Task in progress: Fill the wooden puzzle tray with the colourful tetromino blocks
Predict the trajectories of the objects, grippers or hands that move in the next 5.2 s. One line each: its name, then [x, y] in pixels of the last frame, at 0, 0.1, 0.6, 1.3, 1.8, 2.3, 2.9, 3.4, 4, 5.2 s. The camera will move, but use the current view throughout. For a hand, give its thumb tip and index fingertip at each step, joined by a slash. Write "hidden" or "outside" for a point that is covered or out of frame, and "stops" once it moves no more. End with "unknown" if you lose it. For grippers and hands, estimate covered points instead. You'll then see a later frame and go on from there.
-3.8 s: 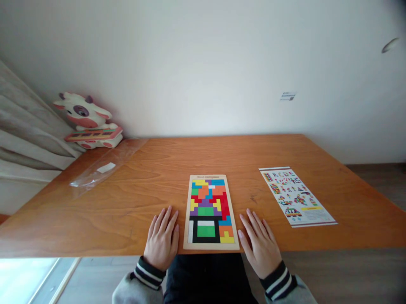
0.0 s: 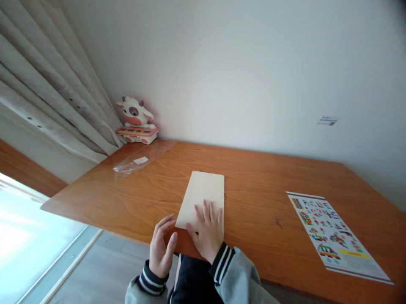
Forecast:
wooden puzzle tray: [203, 202] [202, 201] [203, 201] [181, 186] [183, 183] [245, 182] [245, 204] [233, 199] [216, 197] [227, 202]
bunch of colourful puzzle blocks: [242, 205] [242, 205] [242, 205] [242, 205] [242, 205] [242, 205] [242, 205] [242, 205] [184, 179] [186, 179]
yellow T-shaped block: [268, 242] [268, 242] [268, 242] [268, 242] [268, 242] [268, 242] [268, 242] [268, 242] [163, 200] hidden
left hand: [170, 233]/[173, 220] [180, 232]/[180, 220] [205, 239]/[193, 210] [175, 206]/[167, 195] [170, 201]/[170, 192] [221, 221]/[220, 202] [213, 217]/[219, 206] [203, 216]/[213, 207] [187, 208]/[186, 198] [185, 208]/[191, 201]
right hand: [188, 225]/[194, 205] [190, 223]/[195, 205] [216, 233]/[224, 213] [186, 212]/[191, 199] [197, 203]/[201, 195] [262, 206]/[262, 198] [228, 228]/[223, 213] [213, 226]/[213, 209] [217, 224]/[217, 207] [237, 229]/[235, 216]

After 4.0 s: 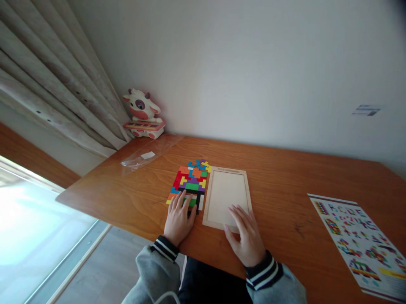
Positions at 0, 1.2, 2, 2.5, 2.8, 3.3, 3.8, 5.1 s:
wooden puzzle tray: [227, 198] [248, 212] stops
yellow T-shaped block: [169, 202] hidden hidden [180, 209] [181, 210] [183, 210] [185, 211] hidden
orange U-shaped block: hidden hidden hidden [181, 205] [181, 211] [181, 212] [188, 211] [236, 227]
left hand: [195, 206]/[194, 196] [193, 207]/[199, 199] [189, 202]/[188, 193] [186, 203]/[186, 197] [184, 211]/[184, 205] [185, 212]/[187, 207] [188, 211]/[189, 207] [237, 238]/[244, 231]
right hand: [227, 226]/[227, 208] [250, 233]/[247, 219] [250, 233]/[248, 219] [250, 233]/[248, 219] [250, 232]/[248, 220] [250, 233]/[247, 220] [251, 241]/[248, 227] [250, 233]/[250, 225]

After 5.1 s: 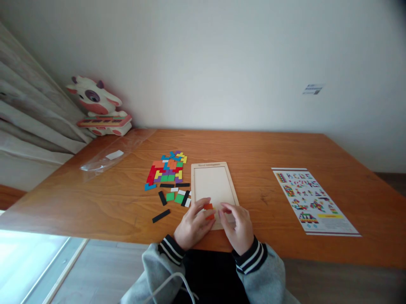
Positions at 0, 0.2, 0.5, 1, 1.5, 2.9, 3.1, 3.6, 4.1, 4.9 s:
orange U-shaped block: [209, 210] [213, 212] [218, 210] [226, 214] [227, 212] [232, 206] stops
left hand: [211, 219]/[215, 212] [212, 225]/[219, 215] [211, 221]/[217, 212] [208, 218]/[211, 211] [208, 217]/[212, 213] [184, 203]/[190, 192] [184, 206]/[191, 193] [183, 207]/[189, 194] [182, 209]/[190, 194] [184, 203]/[186, 193]
right hand: [222, 212]/[221, 205] [213, 219]/[214, 214] [221, 212]/[220, 212] [230, 217]/[230, 206] [231, 222]/[228, 214] [228, 228]/[227, 213] stops

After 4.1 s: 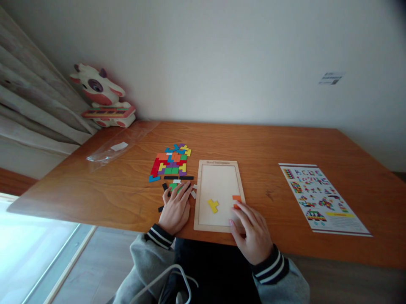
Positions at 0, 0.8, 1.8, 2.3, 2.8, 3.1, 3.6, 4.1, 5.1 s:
yellow T-shaped block: [213, 205] [213, 205] [213, 205] [213, 205] [220, 216] [222, 214] [258, 200] stops
black bar block: hidden [186, 185] [208, 191] [210, 194] [212, 200] [216, 199] [230, 205] [235, 202] [224, 201]
left hand: [186, 201]/[194, 187] [188, 195]/[190, 185] [209, 205]/[211, 194] [206, 209]/[213, 201] [211, 210]/[214, 203] [213, 204]/[218, 200] [225, 218]/[232, 209] [232, 225]/[236, 208] [198, 201]/[201, 189]
right hand: [233, 221]/[233, 209] [233, 220]/[233, 210] [234, 221]/[233, 210] [232, 221]/[225, 215] [224, 220]/[218, 212] [229, 219]/[220, 212] [259, 204]/[259, 196] [245, 213]/[242, 204] [240, 222]/[242, 204]

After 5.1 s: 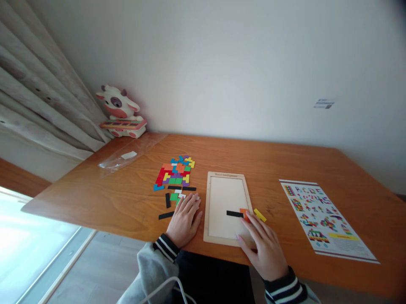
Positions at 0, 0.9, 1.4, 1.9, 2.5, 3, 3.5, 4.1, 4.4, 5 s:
black bar block: [168, 200] [168, 200] [168, 201] [169, 205] [182, 200] [184, 202] [183, 206] [207, 215] stops
green square block: [181, 202] [181, 202] [181, 202] [181, 202] [181, 204] [182, 207] [185, 209] [209, 220] [210, 219] [212, 228]
left hand: [199, 213]/[202, 200] [173, 209]/[172, 199] [168, 206]/[171, 195] [170, 209]/[169, 196] [184, 207]/[185, 195] [186, 209]/[184, 196] [184, 213]/[185, 199] [208, 225]/[210, 209] [207, 224]/[207, 207] [207, 222]/[208, 208]
right hand: [241, 237]/[242, 219] [229, 238]/[229, 218] [229, 237]/[231, 215] [229, 236]/[232, 214] [230, 235]/[233, 215] [231, 235]/[233, 215] [231, 234]/[234, 215] [231, 234]/[234, 215] [232, 235]/[230, 221] [220, 244]/[211, 233]

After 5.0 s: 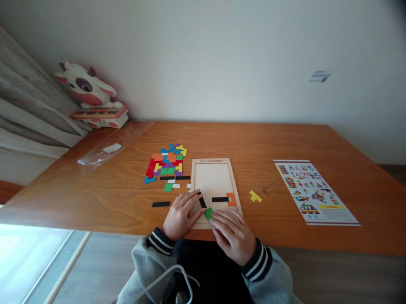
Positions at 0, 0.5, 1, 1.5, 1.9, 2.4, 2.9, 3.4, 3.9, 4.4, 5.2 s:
black bar block: [202, 201] [202, 201] [202, 201] [202, 200] [203, 201] [199, 210] stops
green square block: [209, 214] [210, 214] [211, 214] [213, 214] [215, 214] [212, 211] [201, 200] [200, 196] stops
left hand: [203, 209]/[204, 195] [204, 209]/[205, 197] [204, 209]/[205, 197] [204, 209]/[205, 196] [204, 209]/[205, 196] [197, 221]/[205, 211] [195, 223]/[201, 212] [194, 222]/[200, 218] [193, 221]/[201, 216] [188, 213]/[194, 203] [166, 183]/[174, 175]
right hand: [218, 229]/[208, 219] [214, 225]/[209, 209] [217, 223]/[211, 211] [212, 216]/[208, 209] [213, 214]/[211, 210] [213, 223]/[209, 214] [200, 219]/[198, 203] [198, 212]/[197, 193] [197, 211]/[194, 195] [214, 210]/[208, 201] [234, 207]/[231, 195]

